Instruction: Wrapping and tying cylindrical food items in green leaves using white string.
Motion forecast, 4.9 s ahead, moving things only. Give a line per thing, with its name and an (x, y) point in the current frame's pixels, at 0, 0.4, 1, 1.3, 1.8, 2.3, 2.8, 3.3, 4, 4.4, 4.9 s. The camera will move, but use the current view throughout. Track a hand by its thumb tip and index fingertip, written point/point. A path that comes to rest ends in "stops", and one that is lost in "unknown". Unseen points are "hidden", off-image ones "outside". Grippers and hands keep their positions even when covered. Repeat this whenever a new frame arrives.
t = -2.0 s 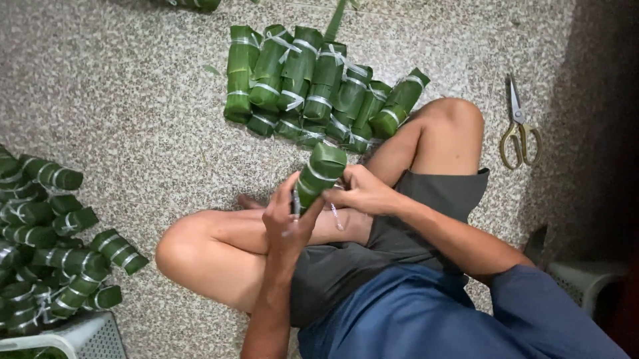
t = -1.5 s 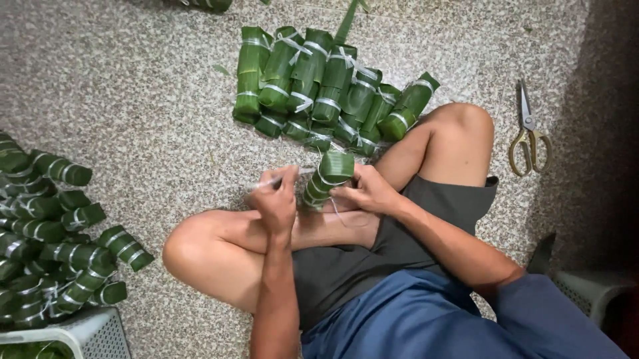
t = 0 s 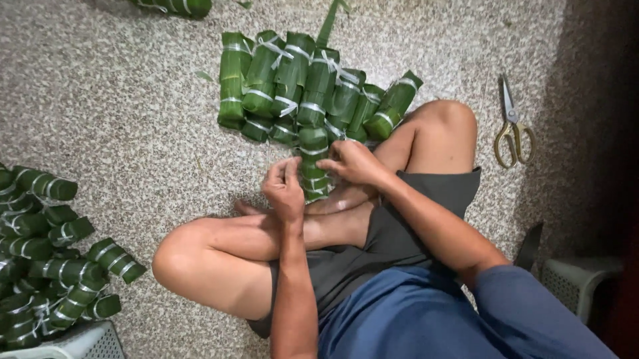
green leaf-wrapped roll: (313, 162) (311, 157) (314, 149) (313, 149) (309, 154) (313, 161) (293, 163) (290, 150) (305, 184) (295, 165) (295, 170)
white string: (312, 175) (316, 172) (319, 170) (321, 178) (330, 200) (312, 168) (299, 163) (284, 180) (263, 205) (269, 201) (262, 199)
left hand: (291, 159)/(295, 160) (320, 169)/(312, 170) (318, 170)/(297, 156) (320, 173)/(295, 146) (321, 173)/(321, 170) (301, 167)/(301, 168) (292, 167)/(292, 167) (293, 165)/(293, 164) (292, 168)/(293, 169) (297, 169)/(300, 170) (297, 176)/(294, 176)
right hand: (319, 168)/(335, 163) (318, 167)/(332, 165) (314, 177)/(327, 164) (317, 163)/(328, 164) (319, 161)/(329, 164) (318, 173)/(317, 167) (308, 175)/(307, 170) (286, 180)/(272, 177) (268, 144)/(251, 133) (304, 167)/(307, 165) (311, 180)/(318, 186)

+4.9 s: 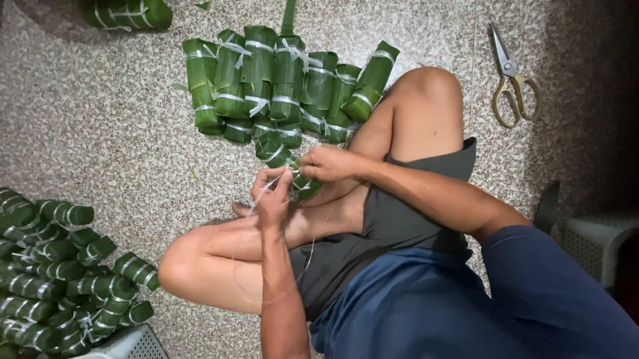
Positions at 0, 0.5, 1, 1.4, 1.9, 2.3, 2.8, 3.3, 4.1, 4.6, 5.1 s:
white string: (260, 199) (278, 224) (272, 220) (249, 211) (268, 200) (283, 198) (320, 172) (291, 165) (278, 164) (284, 163) (285, 158)
left hand: (290, 171)/(287, 172) (291, 169)/(293, 180) (289, 166)/(290, 175) (276, 167)/(274, 172) (293, 162)/(290, 164) (292, 160)/(284, 160) (287, 164)/(291, 164) (289, 167)/(291, 166) (279, 163)/(276, 163) (286, 166)/(271, 163) (283, 167)/(286, 158)
right hand: (305, 173)/(314, 178) (289, 159)/(278, 167) (296, 164)/(300, 161) (302, 156)/(311, 151) (302, 157)/(312, 153) (305, 173)/(313, 173) (299, 159)/(311, 169) (300, 143)/(293, 134) (287, 164)/(282, 161) (286, 162)/(288, 158) (288, 165)/(298, 161)

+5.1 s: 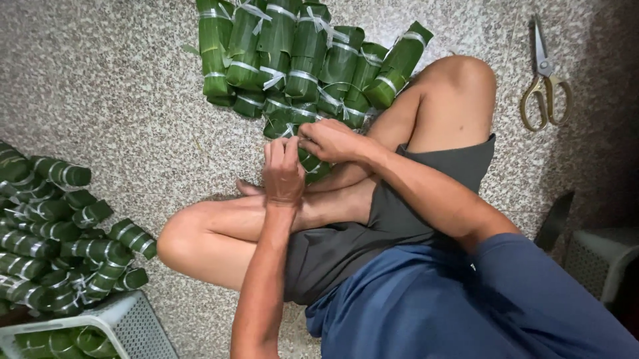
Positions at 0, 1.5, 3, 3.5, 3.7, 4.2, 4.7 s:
gold-handled scissors: (544, 74) (544, 74) (565, 70) (334, 142) (313, 152) (576, 95) (582, 95)
white string: (297, 138) (298, 141) (260, 163) (210, 201) (225, 204) (218, 193) (275, 190)
left hand: (294, 147)/(298, 138) (294, 150)/(293, 150) (250, 172)/(256, 163) (258, 194)/(269, 183) (262, 208)/(267, 198) (188, 191)/(206, 192) (269, 190)/(277, 184)
right hand: (300, 146)/(310, 143) (304, 141)/(306, 138) (561, 92)/(573, 88) (357, 166)/(356, 124) (337, 161)/(338, 138) (578, 110)/(599, 111) (516, 128)/(524, 139)

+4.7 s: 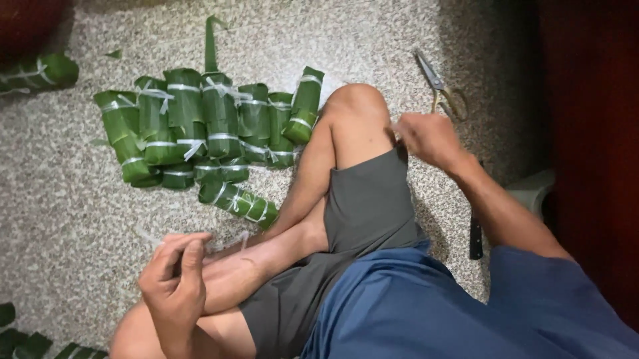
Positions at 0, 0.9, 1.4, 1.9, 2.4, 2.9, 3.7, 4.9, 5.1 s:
green leaf-wrapped roll: (239, 202) (239, 202) (162, 206) (9, 117) stops
green leaf-wrapped roll: (126, 137) (126, 137) (126, 137) (132, 133) (145, 187) (252, 191) (249, 199) (278, 186) (291, 174)
white string: (205, 244) (247, 144) (283, 98) (269, 101) (240, 103) (209, 145) (194, 152) (215, 146) (216, 132)
left hand: (198, 246)/(205, 238) (208, 190)/(200, 205) (154, 179)/(156, 197) (150, 136)/(130, 146) (122, 197)/(157, 180) (223, 204)/(233, 186) (235, 199)/(230, 197) (233, 204)/(235, 200) (261, 207)/(260, 202)
right hand: (401, 125)/(411, 131) (270, 137)/(259, 157) (288, 101)/(281, 112) (274, 110)/(266, 123) (256, 123)/(248, 135) (256, 180)/(224, 165) (244, 188)/(226, 172) (276, 134)/(244, 165) (284, 116)/(254, 152)

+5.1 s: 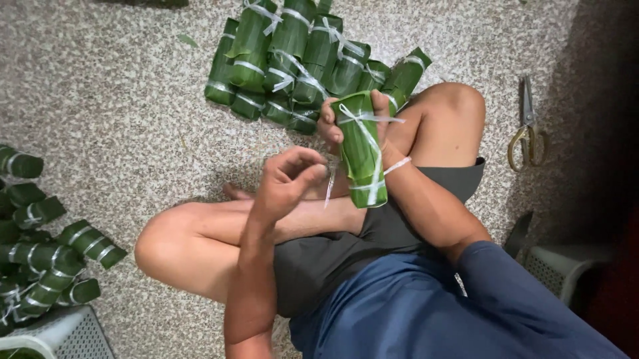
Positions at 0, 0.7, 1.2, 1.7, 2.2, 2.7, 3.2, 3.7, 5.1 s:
green leaf-wrapped roll: (360, 150) (356, 149) (359, 142) (348, 147) (356, 146) (349, 145) (332, 148) (349, 149) (343, 144)
white string: (308, 78) (304, 69) (306, 61) (300, 69) (314, 70) (337, 65) (320, 61) (284, 95) (287, 88)
left hand: (323, 171)/(323, 165) (340, 171)/(338, 160) (353, 168)/(343, 139) (333, 162)/(337, 154) (355, 164)/(318, 131) (340, 167)/(315, 140) (310, 151)/(298, 133) (346, 168)/(319, 141) (315, 155)/(323, 139)
right hand: (382, 90)/(333, 114) (377, 99)/(327, 114) (352, 93)/(313, 109) (339, 95)/(301, 114) (341, 94)/(304, 114) (357, 102)/(321, 99) (326, 124)/(305, 100) (347, 96)/(302, 106) (344, 93)/(306, 101)

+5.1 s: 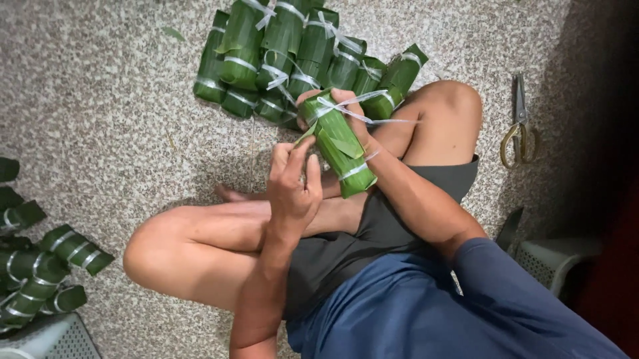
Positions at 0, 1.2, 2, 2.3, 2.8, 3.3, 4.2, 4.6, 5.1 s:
green leaf-wrapped roll: (337, 144) (336, 144) (337, 141) (338, 138) (338, 147) (331, 136) (314, 143) (317, 149) (321, 149)
white string: (280, 85) (285, 71) (286, 66) (278, 64) (281, 77) (296, 59) (269, 90) stops
left hand: (310, 157)/(319, 140) (314, 168)/(314, 153) (331, 172)/(316, 160) (336, 179)/(337, 142) (334, 161)/(291, 145) (323, 163)/(314, 149) (305, 157)/(293, 151) (300, 158)/(292, 152) (303, 164)/(297, 159)
right hand: (339, 90)/(299, 98) (338, 97)/(305, 92) (333, 100)/(303, 93) (337, 89)/(308, 92) (335, 98)/(299, 103) (334, 96)/(313, 84) (304, 159)/(303, 116) (312, 143)/(301, 114) (318, 137)/(305, 115)

